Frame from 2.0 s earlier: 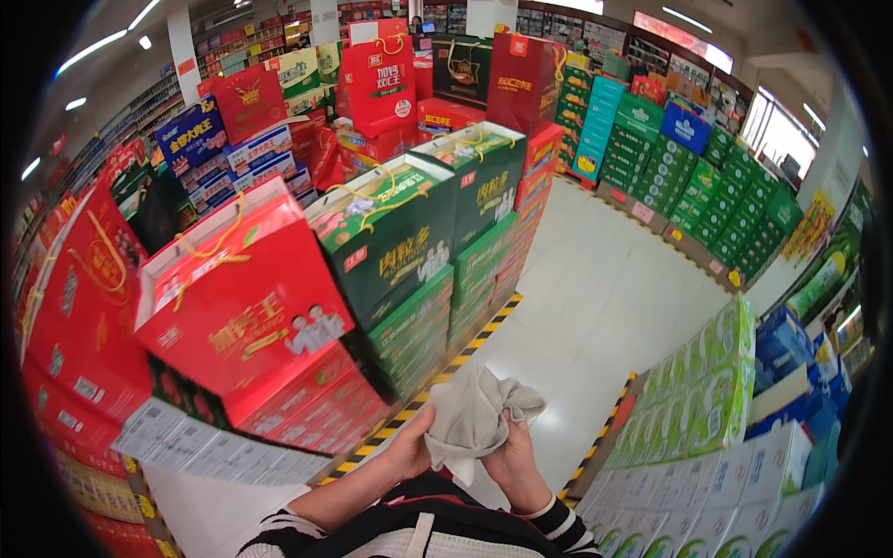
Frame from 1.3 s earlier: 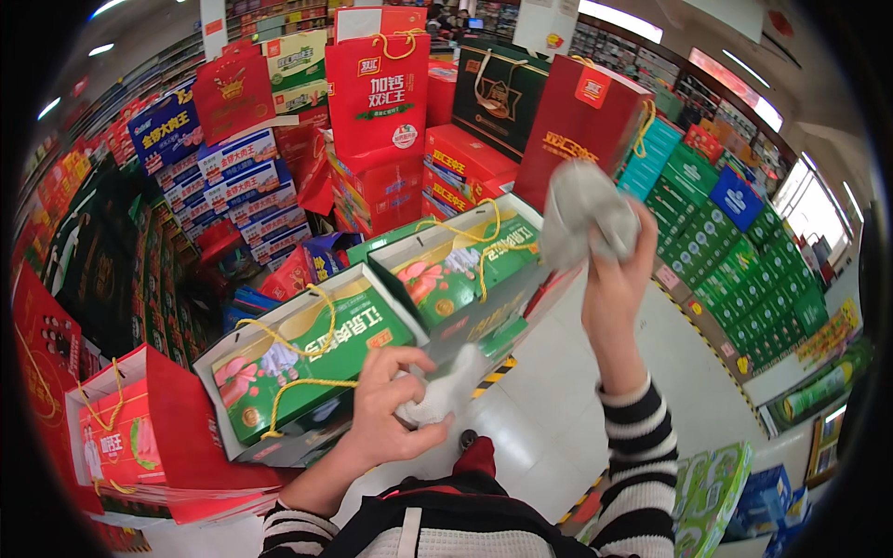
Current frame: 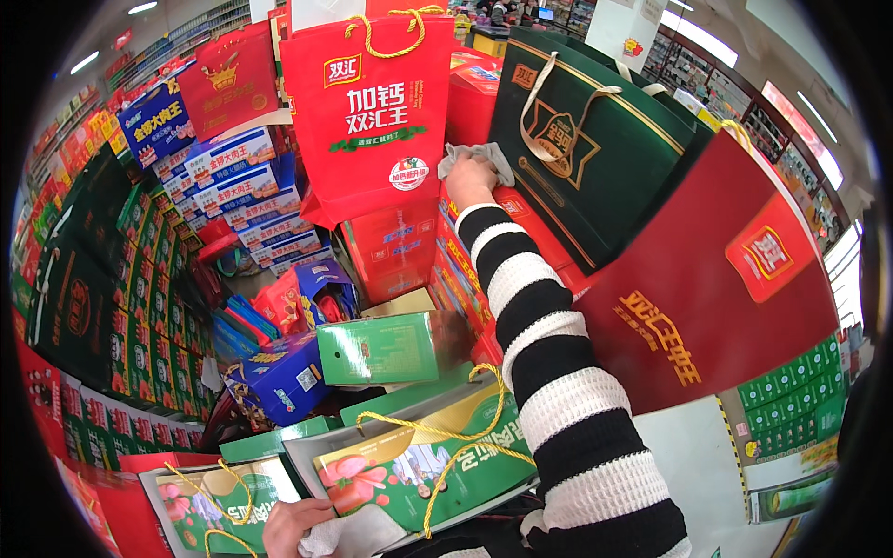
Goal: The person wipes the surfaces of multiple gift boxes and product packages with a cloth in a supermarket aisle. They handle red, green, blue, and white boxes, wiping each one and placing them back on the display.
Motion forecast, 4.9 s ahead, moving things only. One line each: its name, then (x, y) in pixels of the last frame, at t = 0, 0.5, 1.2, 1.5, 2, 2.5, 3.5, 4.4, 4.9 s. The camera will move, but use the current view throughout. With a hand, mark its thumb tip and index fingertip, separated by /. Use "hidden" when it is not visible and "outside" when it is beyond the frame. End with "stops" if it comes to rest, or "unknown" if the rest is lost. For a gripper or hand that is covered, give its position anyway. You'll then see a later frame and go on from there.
grey cleaning cloth: (477, 160) (494, 223) (418, 465) (360, 463) (456, 475) (513, 436) (189, 505) (174, 473) (298, 531)
white cloth: (349, 536) (348, 543) outside outside outside outside (217, 551) (221, 551) outside
left hand: outside/(329, 512) (334, 541)/(330, 507) outside outside outside outside (222, 555)/(195, 537) (225, 557)/(202, 536) (208, 557)/(187, 548)
right hand: (455, 169)/(472, 157) (481, 230)/(487, 222) (454, 501)/(427, 461) (422, 484)/(378, 464) (494, 495)/(465, 493) (546, 446)/(522, 440) (206, 517)/(188, 518) (203, 498)/(189, 493) (303, 526)/(278, 523)

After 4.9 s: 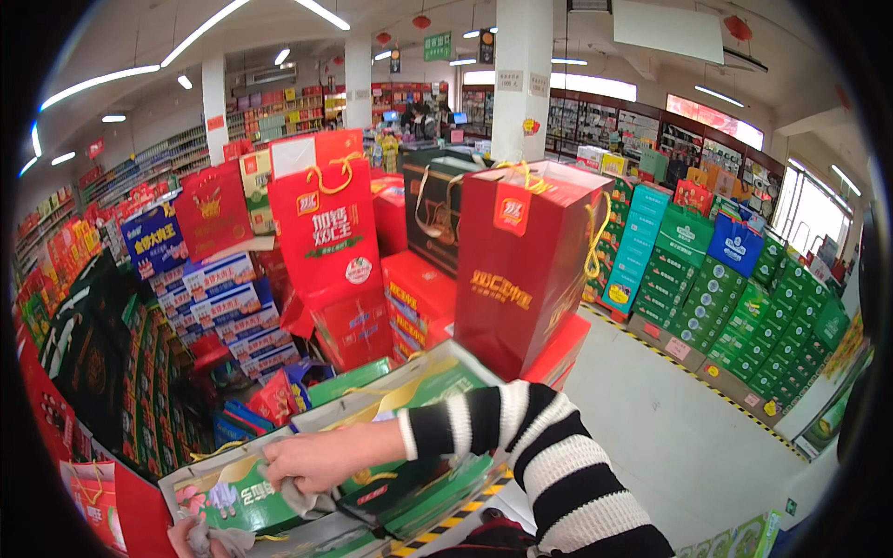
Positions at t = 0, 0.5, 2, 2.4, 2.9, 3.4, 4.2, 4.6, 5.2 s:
grey cleaning cloth: (300, 491) (604, 105) (563, 182) (573, 188) (595, 319) (527, 383) (599, 339) (621, 352) (594, 305)
white cloth: (216, 537) (500, 276) (540, 266) (540, 255) (512, 330) (499, 383) (569, 428) (624, 384) (612, 333)
left hand: (216, 535)/(197, 515) (508, 300)/(510, 232) (550, 268)/(549, 236) (546, 259)/(522, 222) (516, 319)/(462, 258) (489, 355)/(459, 322) (563, 409)/(553, 386) (619, 358)/(605, 349) (612, 322)/(590, 312)
right hand: (304, 485)/(284, 485) (628, 113)/(617, 76) (583, 200)/(563, 194) (589, 202)/(570, 193) (602, 324)/(600, 311) (521, 404)/(508, 392) (608, 329)/(601, 325) (627, 346)/(618, 335) (602, 309)/(591, 300)

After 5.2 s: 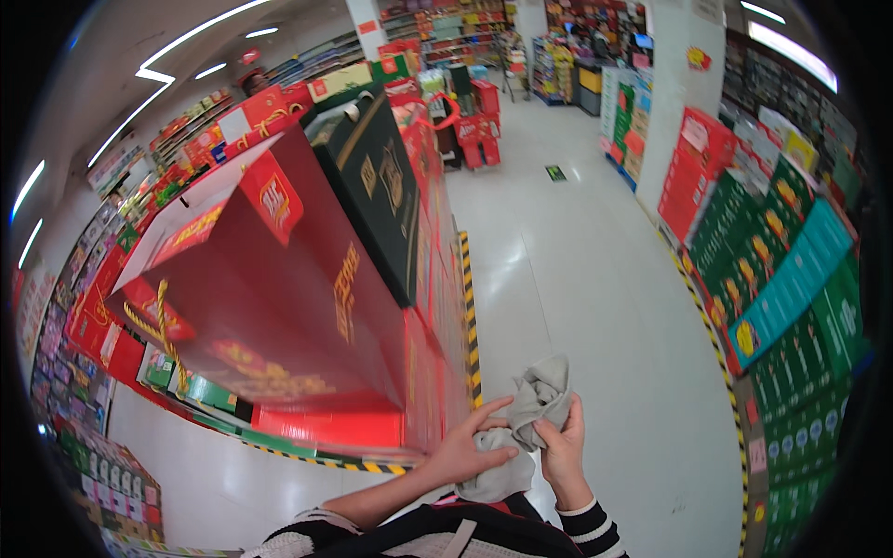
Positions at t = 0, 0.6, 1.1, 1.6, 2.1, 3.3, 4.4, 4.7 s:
grey cleaning cloth: (540, 400) (463, 234) (441, 78) (333, 125) (281, 196) (339, 67) (379, 119) (351, 163)
white cloth: (495, 467) (468, 377) (411, 231) (344, 152) (367, 160) (415, 166) (407, 180) (405, 183)
left hand: (516, 453)/(512, 407) (470, 383)/(448, 368) (434, 250)/(422, 232) (378, 171)/(341, 135) (395, 167)/(384, 140) (429, 172)/(424, 157) (413, 164)/(412, 161) (415, 168)/(411, 161)
right hand: (536, 419)/(552, 386) (469, 244)/(469, 222) (443, 90)/(437, 68) (351, 119)/(334, 119) (299, 179)/(280, 193) (346, 55)/(326, 49) (385, 123)/(369, 122) (378, 173)/(358, 177)

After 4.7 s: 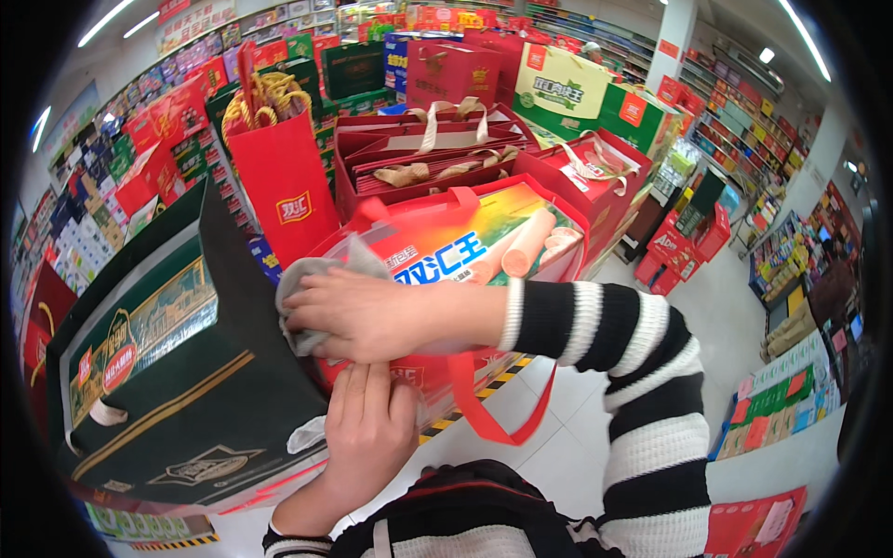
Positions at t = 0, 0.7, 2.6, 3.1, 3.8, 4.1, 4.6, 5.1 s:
grey cleaning cloth: (321, 286) (605, 131) (569, 186) (667, 77) (635, 105) (609, 106) (647, 107) (630, 117)
white cloth: (308, 435) (393, 416) (496, 218) (584, 188) (644, 129) (641, 134) stops
left hand: (397, 396)/(392, 390) (390, 418)/(388, 396) (552, 244)/(558, 227) (579, 194)/(588, 175) (646, 139)/(647, 116) (644, 146)/(641, 127) stops
right hand: (333, 349)/(301, 325) (614, 145)/(607, 125) (608, 196)/(583, 192) (685, 81)/(675, 66) (650, 121)/(630, 107) (622, 112)/(603, 101) (662, 115)/(649, 107) (640, 122)/(630, 115)

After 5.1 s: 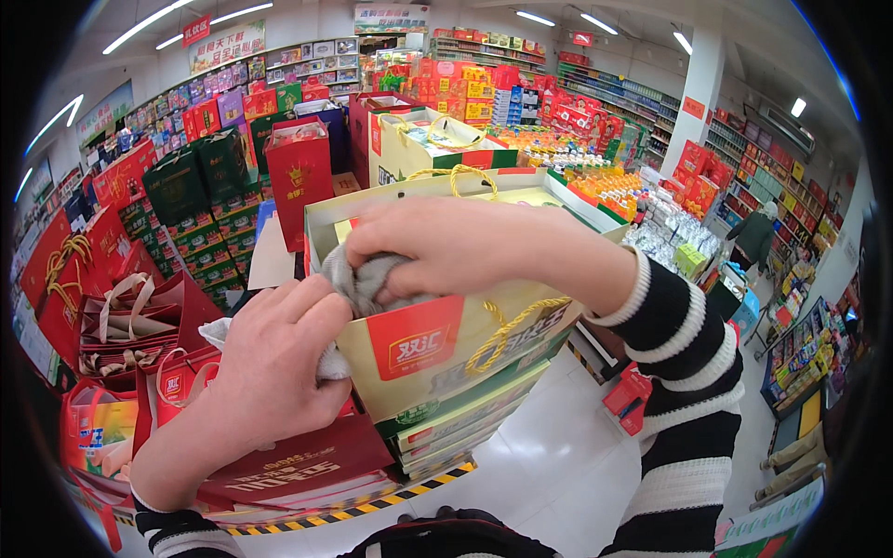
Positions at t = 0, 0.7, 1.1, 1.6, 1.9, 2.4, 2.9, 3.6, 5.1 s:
grey cleaning cloth: (366, 279) (520, 201) (530, 169) (662, 327) (647, 358) (593, 322) (580, 264) (499, 132) (377, 128)
white cloth: (324, 360) (309, 346) (298, 339) (568, 445) (615, 404) (593, 348) (570, 277) (525, 187) (519, 186)
left hand: (342, 372)/(332, 334) (327, 349)/(323, 314) (307, 347)/(319, 300) (566, 453)/(577, 414) (625, 396)/(612, 369) (594, 336)/(589, 328) (574, 272)/(567, 263) (511, 189)/(515, 156) (505, 190)/(506, 169)
right hand: (396, 290)/(379, 269) (547, 201)/(542, 196) (569, 151)/(547, 133) (662, 327)/(662, 311) (652, 356)/(649, 339) (604, 319)/(586, 305) (590, 256)/(580, 253) (514, 133)/(498, 109) (388, 130)/(380, 129)

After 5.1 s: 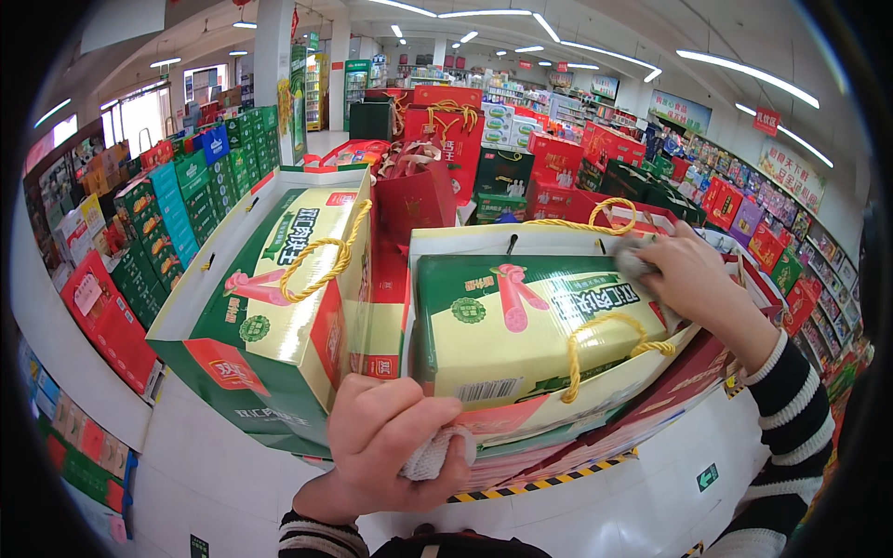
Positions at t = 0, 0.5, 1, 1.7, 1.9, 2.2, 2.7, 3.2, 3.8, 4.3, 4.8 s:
grey cleaning cloth: (635, 258) (439, 313) (650, 334) (759, 279) (748, 282) (779, 236) (695, 288) (696, 291) (732, 300) (675, 314) (741, 291)
white cloth: (435, 452) (435, 448) (439, 442) (656, 446) (721, 397) (684, 389) (689, 385) (676, 375) (685, 391) (684, 382) (684, 375)
left hand: (451, 433)/(455, 405) (449, 428)/(449, 396) (447, 429)/(440, 395) (635, 460)/(665, 431) (704, 387)/(734, 338) (708, 370)/(725, 340) (699, 387)/(718, 367) (708, 370)/(720, 356) (693, 388)/(712, 372) (693, 383)/(710, 362) (677, 360)/(689, 336)
right hand: (646, 277)/(642, 267) (467, 319)/(435, 305) (693, 342)/(671, 334) (778, 282)/(772, 270) (764, 288)/(760, 278) (789, 245)/(794, 227) (707, 298)/(701, 291) (713, 308)/(705, 299) (750, 317)/(737, 307) (691, 319)/(675, 303) (758, 281)/(747, 271)

